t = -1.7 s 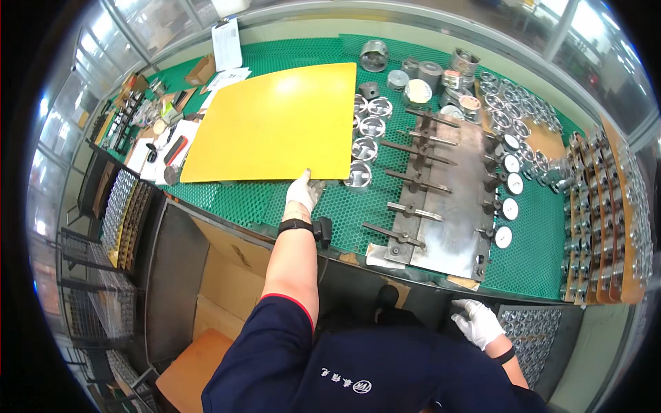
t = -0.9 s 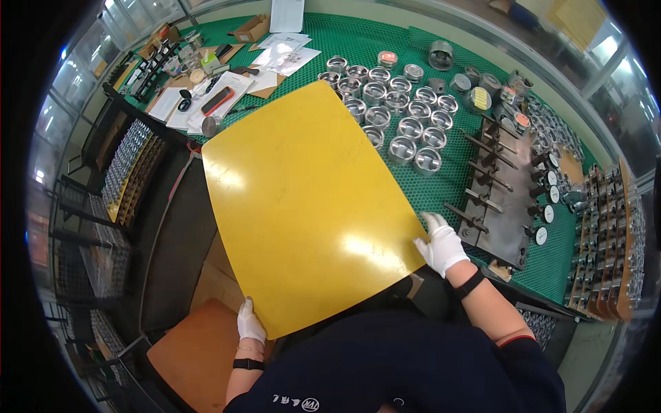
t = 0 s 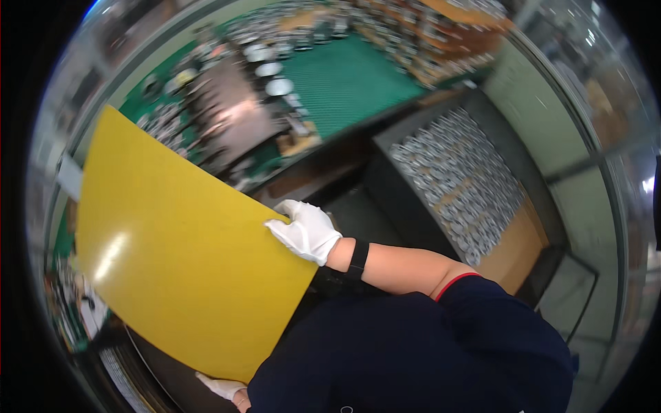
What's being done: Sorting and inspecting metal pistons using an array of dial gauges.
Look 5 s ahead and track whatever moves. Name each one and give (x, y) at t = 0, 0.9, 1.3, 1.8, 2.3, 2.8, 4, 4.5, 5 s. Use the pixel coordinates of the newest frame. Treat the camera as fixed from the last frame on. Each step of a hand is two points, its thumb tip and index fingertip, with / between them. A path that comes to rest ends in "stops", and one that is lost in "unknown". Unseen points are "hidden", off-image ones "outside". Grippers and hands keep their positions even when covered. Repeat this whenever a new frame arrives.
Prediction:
yellow divider sheet: (186, 253) (492, 206) (468, 170) (457, 173) (453, 176) (452, 178) (460, 155) stops
left hand: (197, 371)/(201, 354) (427, 165)/(418, 175) (402, 140)/(392, 149) (388, 164)/(383, 155) (379, 172)/(370, 172) (376, 171)/(367, 176) (431, 146)/(427, 144) (598, 265)/(596, 200) (250, 147)/(259, 135)
right hand: (272, 223)/(283, 213) (513, 282)/(505, 279) (487, 244)/(480, 247) (453, 236)/(455, 246) (446, 244)/(447, 259) (450, 251)/(450, 263) (485, 243)/(484, 250) (486, 224)/(486, 226) (411, 142)/(414, 144)

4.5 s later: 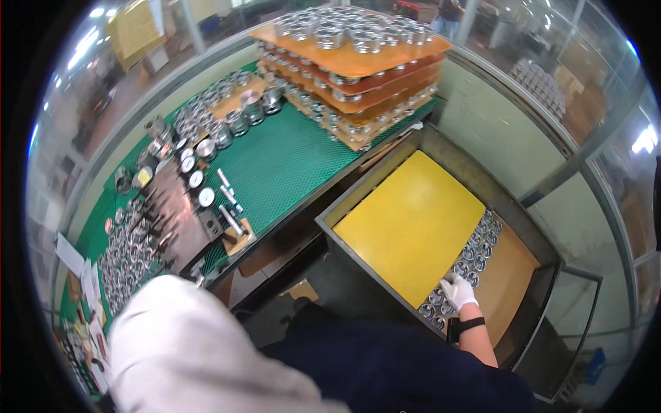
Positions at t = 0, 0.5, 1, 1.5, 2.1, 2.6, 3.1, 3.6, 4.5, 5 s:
metal piston: hidden hidden (126, 257) (141, 274) (147, 285) (163, 244) (180, 239) (182, 220) stops
left hand: outside (161, 287)/(163, 280) (155, 287)/(148, 281) (153, 290)/(143, 281) (150, 292)/(146, 290) (162, 253)/(174, 251) (190, 252)/(180, 230) (195, 234)/(178, 205) (192, 230)/(176, 204) (188, 230)/(174, 204)
right hand: (441, 280)/(444, 280) (325, 230)/(333, 226) (241, 179)/(240, 178) (210, 217)/(215, 215) (191, 234)/(197, 231) (177, 265)/(163, 224) (194, 251)/(181, 221) (205, 243)/(214, 226) (201, 244)/(212, 225) (198, 241)/(206, 216)

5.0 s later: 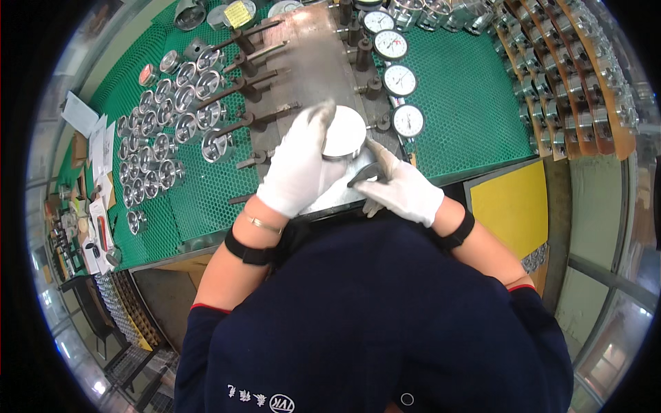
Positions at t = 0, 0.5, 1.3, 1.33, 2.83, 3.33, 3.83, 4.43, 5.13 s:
metal piston: (342, 132) (485, 85) (416, 62) (416, 61) (419, 50) stops
metal piston: hidden hidden (226, 195) (226, 195) (342, 143) (341, 130) stops
left hand: (345, 156)/(334, 101) (207, 150)/(193, 126) (216, 190)/(213, 171) (217, 195)/(214, 174) (342, 168)/(333, 108) (340, 153)/(332, 98) (344, 154)/(334, 95) (340, 162)/(332, 99) (341, 156)/(338, 98)
right hand: (360, 184)/(370, 135) (495, 81)/(487, 75) (422, 60)/(424, 59) (424, 62)/(425, 59) (361, 187)/(363, 151) (359, 183)/(366, 145) (359, 181)/(370, 135) (364, 177)/(367, 139) (363, 182)/(369, 143)

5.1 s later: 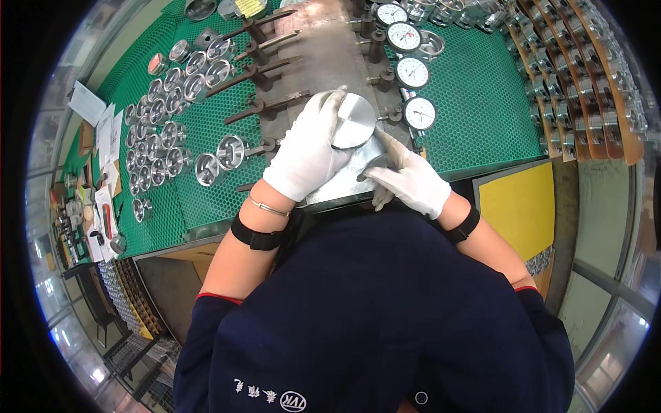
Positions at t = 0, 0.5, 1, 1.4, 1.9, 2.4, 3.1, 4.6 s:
metal piston: (351, 121) (351, 121) (398, 162) (627, 125) (617, 109) (612, 104) hidden hidden
bunch of four metal pistons: hidden hidden hidden hidden (620, 85) (618, 95) (614, 258) (543, 173)
left hand: (349, 147)/(347, 88) (349, 147)/(346, 89) (328, 160)/(350, 114) (196, 179)/(178, 161) (213, 156)/(182, 139) (224, 156)/(202, 126) unknown
right hand: (371, 174)/(377, 135) (369, 174)/(376, 136) (407, 150)/(390, 118) (641, 132)/(637, 125) (622, 106)/(627, 91) (618, 102)/(620, 89) (609, 271)/(615, 260) (538, 167)/(541, 168)

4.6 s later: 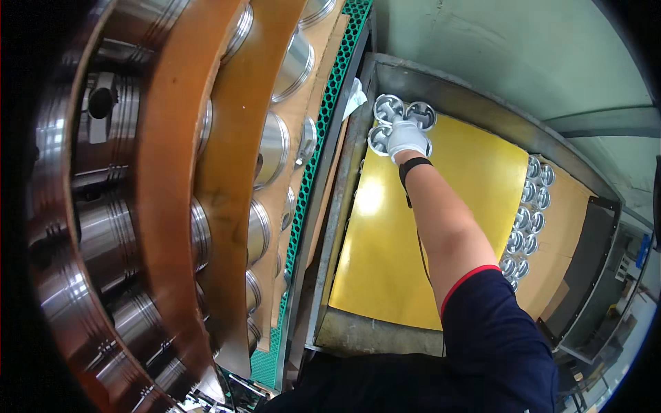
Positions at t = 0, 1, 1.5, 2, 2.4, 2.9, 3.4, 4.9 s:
left hand: (75, 228)/(63, 207) (92, 230)/(81, 206) (91, 223)/(81, 198) (97, 215)/(88, 189) (98, 216)/(89, 188) (109, 207)/(101, 179) (125, 191)/(117, 162) (50, 248)/(50, 217)
right hand: (386, 135)/(394, 122) (420, 133)/(418, 118) (389, 116)/(393, 115) (390, 138)/(393, 123) (383, 130)/(385, 112) (388, 126)/(391, 116) (411, 139)/(419, 118) unknown

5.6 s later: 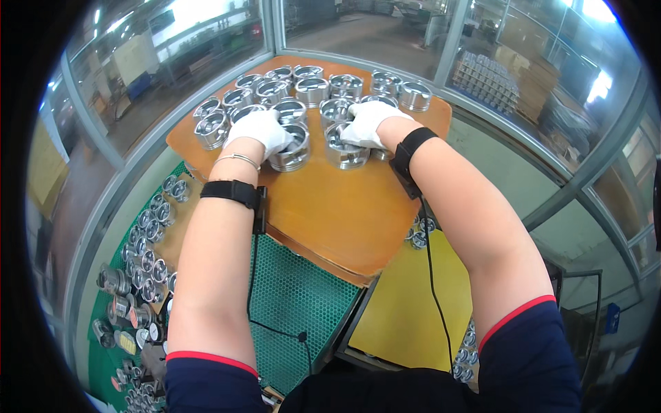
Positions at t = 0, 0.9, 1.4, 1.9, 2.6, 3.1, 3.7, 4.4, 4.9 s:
bunch of four metal pistons: (272, 131) (484, 291) (405, 265) (406, 259) (406, 259) (406, 259) (406, 259) (406, 259) hidden
bunch of four metal pistons: (358, 131) (497, 315) (476, 317) (448, 304) (394, 289) (393, 294) (393, 294) (393, 294) hidden
bunch of four metal pistons: (219, 114) (219, 114) (219, 114) (219, 114) (219, 114) (219, 114) (217, 118) (256, 104) (250, 117)
left hand: (282, 135)/(274, 124) (463, 304)/(457, 291) (402, 276)/(398, 268) (401, 295)/(399, 277) (350, 361)/(353, 346) (209, 184)/(200, 151) (212, 123)/(222, 91) (264, 116)/(255, 102) (259, 125)/(251, 108)
right hand: (345, 134)/(356, 122) (482, 328)/(483, 322) (460, 334)/(462, 333) (433, 324)/(435, 319) (382, 296)/(385, 292) (447, 330)/(450, 322) (474, 353)/(478, 347) (464, 165)/(461, 148) (420, 93)/(419, 85)

